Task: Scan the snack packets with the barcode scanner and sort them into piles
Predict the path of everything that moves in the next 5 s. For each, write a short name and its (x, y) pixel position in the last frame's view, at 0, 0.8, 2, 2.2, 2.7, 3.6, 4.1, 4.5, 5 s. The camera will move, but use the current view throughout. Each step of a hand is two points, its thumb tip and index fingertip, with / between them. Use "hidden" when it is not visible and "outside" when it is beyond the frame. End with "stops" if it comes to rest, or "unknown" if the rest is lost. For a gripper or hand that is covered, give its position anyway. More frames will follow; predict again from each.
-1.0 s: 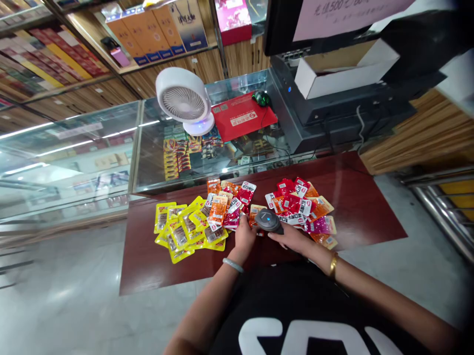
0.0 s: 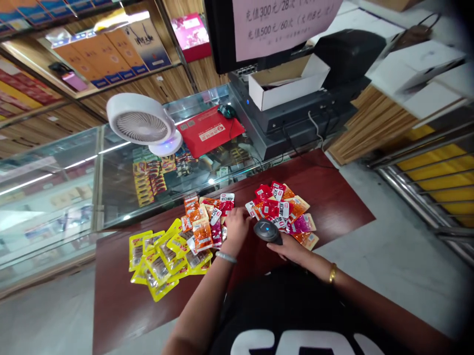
black barcode scanner: (267, 233) hidden (260, 234) (270, 233) (267, 226) (267, 228) (280, 226) (267, 225) (257, 232)
red snack packet: hidden (265, 214) (198, 233) (201, 230) (201, 230) hidden hidden hidden hidden
red snack packet: hidden hidden hidden (259, 217) (248, 221) (200, 236) (202, 235) (202, 235) hidden
orange snack packet: hidden hidden (256, 206) (256, 206) (256, 206) (245, 203) (241, 202) (241, 201) (238, 205)
left hand: (249, 217)/(245, 211) (259, 208)/(262, 203) (223, 218)/(219, 212) (260, 212)/(254, 204) (249, 226)/(243, 219) (228, 218)/(219, 207) (265, 198)/(254, 191) (253, 213)/(248, 206) (217, 223)/(212, 210)

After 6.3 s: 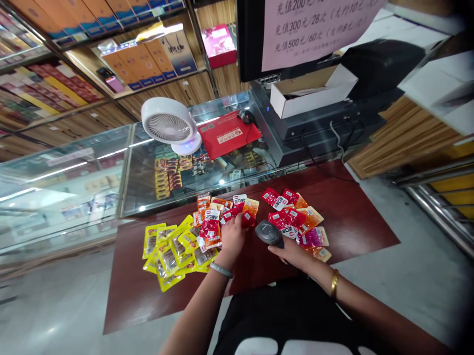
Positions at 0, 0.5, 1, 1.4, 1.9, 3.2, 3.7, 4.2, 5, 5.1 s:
black barcode scanner: (269, 235) (282, 233) (285, 235) (268, 237) (283, 244) (266, 246) (281, 251) (276, 243) (288, 245) (292, 244)
red snack packet: (275, 199) (277, 197) (269, 201) (255, 212) (250, 212) hidden hidden hidden hidden hidden
red snack packet: hidden hidden hidden hidden (278, 222) (278, 222) (276, 224) (263, 218) (256, 213) (257, 211)
left hand: (242, 228)/(241, 214) (266, 206)/(269, 195) (263, 203)/(261, 200) (245, 213)/(248, 210) (266, 221)/(263, 210) (242, 223)/(241, 224) (272, 226)/(269, 216) (261, 217)/(262, 220) (255, 224)/(253, 213) (268, 224)/(264, 215)
right hand: (268, 247)/(266, 241) (279, 245)/(279, 240) (283, 246)/(281, 240) (267, 250)/(264, 239) (281, 257)/(279, 244) (268, 262)/(264, 250) (282, 266)/(278, 253) (274, 258)/(271, 243) (288, 259)/(285, 247) (291, 258)/(290, 249)

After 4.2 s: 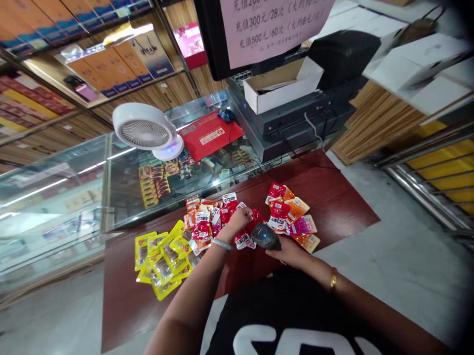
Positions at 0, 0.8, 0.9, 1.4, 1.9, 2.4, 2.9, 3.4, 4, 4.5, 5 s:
black barcode scanner: (265, 237) (277, 237) (281, 236) (292, 229) (271, 228) (278, 234) (288, 233) (276, 230) (276, 233) (286, 228) (276, 232)
red snack packet: (278, 214) (278, 214) (278, 214) (274, 216) (249, 223) (230, 227) hidden hidden hidden hidden hidden
orange snack packet: hidden hidden hidden hidden (279, 209) (279, 209) (277, 210) (253, 215) (243, 225) (237, 218) hidden
red snack packet: (276, 193) (276, 193) (276, 193) (276, 193) (276, 193) (276, 193) (276, 193) (276, 193) (276, 193) (276, 193) (257, 211)
left hand: (250, 214)/(252, 217) (245, 221)/(242, 211) (258, 220)/(253, 212) (264, 217)/(263, 211) (249, 229)/(241, 223) (251, 217)/(246, 207) (273, 207)/(266, 199) (247, 213)/(240, 206) (242, 207)/(242, 198) (275, 199)/(264, 193) (254, 221)/(246, 212)
right hand: (264, 251)/(261, 238) (277, 251)/(275, 240) (281, 249)/(279, 241) (289, 241)/(289, 239) (271, 243)/(266, 233) (278, 247)/(275, 236) (285, 245)/(283, 236) (276, 243)/(273, 234) (277, 245)/(274, 236) (284, 239)/(282, 232) unknown

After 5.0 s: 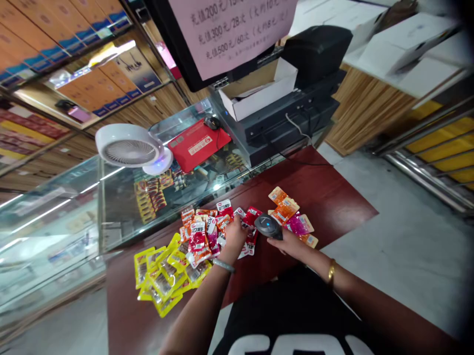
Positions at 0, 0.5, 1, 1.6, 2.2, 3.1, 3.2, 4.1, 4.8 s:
black barcode scanner: (271, 238) (259, 244) (285, 247) (303, 223) (277, 233) (297, 232) (294, 231) (290, 229) (288, 222)
red snack packet: (252, 217) (230, 230) (223, 236) (224, 232) hidden hidden hidden hidden hidden
orange snack packet: (287, 208) (287, 208) (287, 208) (279, 210) (242, 225) (232, 229) (232, 229) (232, 229) hidden
orange snack packet: hidden hidden hidden hidden (276, 218) (278, 218) (274, 218) (258, 224) (262, 230)
orange snack packet: (278, 195) (278, 195) (278, 195) (278, 195) (278, 195) (278, 195) (278, 195) (278, 195) (270, 203)
left hand: (249, 227)/(241, 219) (231, 240)/(222, 233) (247, 228)/(243, 217) (275, 221)/(268, 215) (242, 236)/(232, 229) (271, 228)/(266, 224) (269, 229)/(263, 225) (262, 226)/(255, 218) (260, 202)/(263, 204)

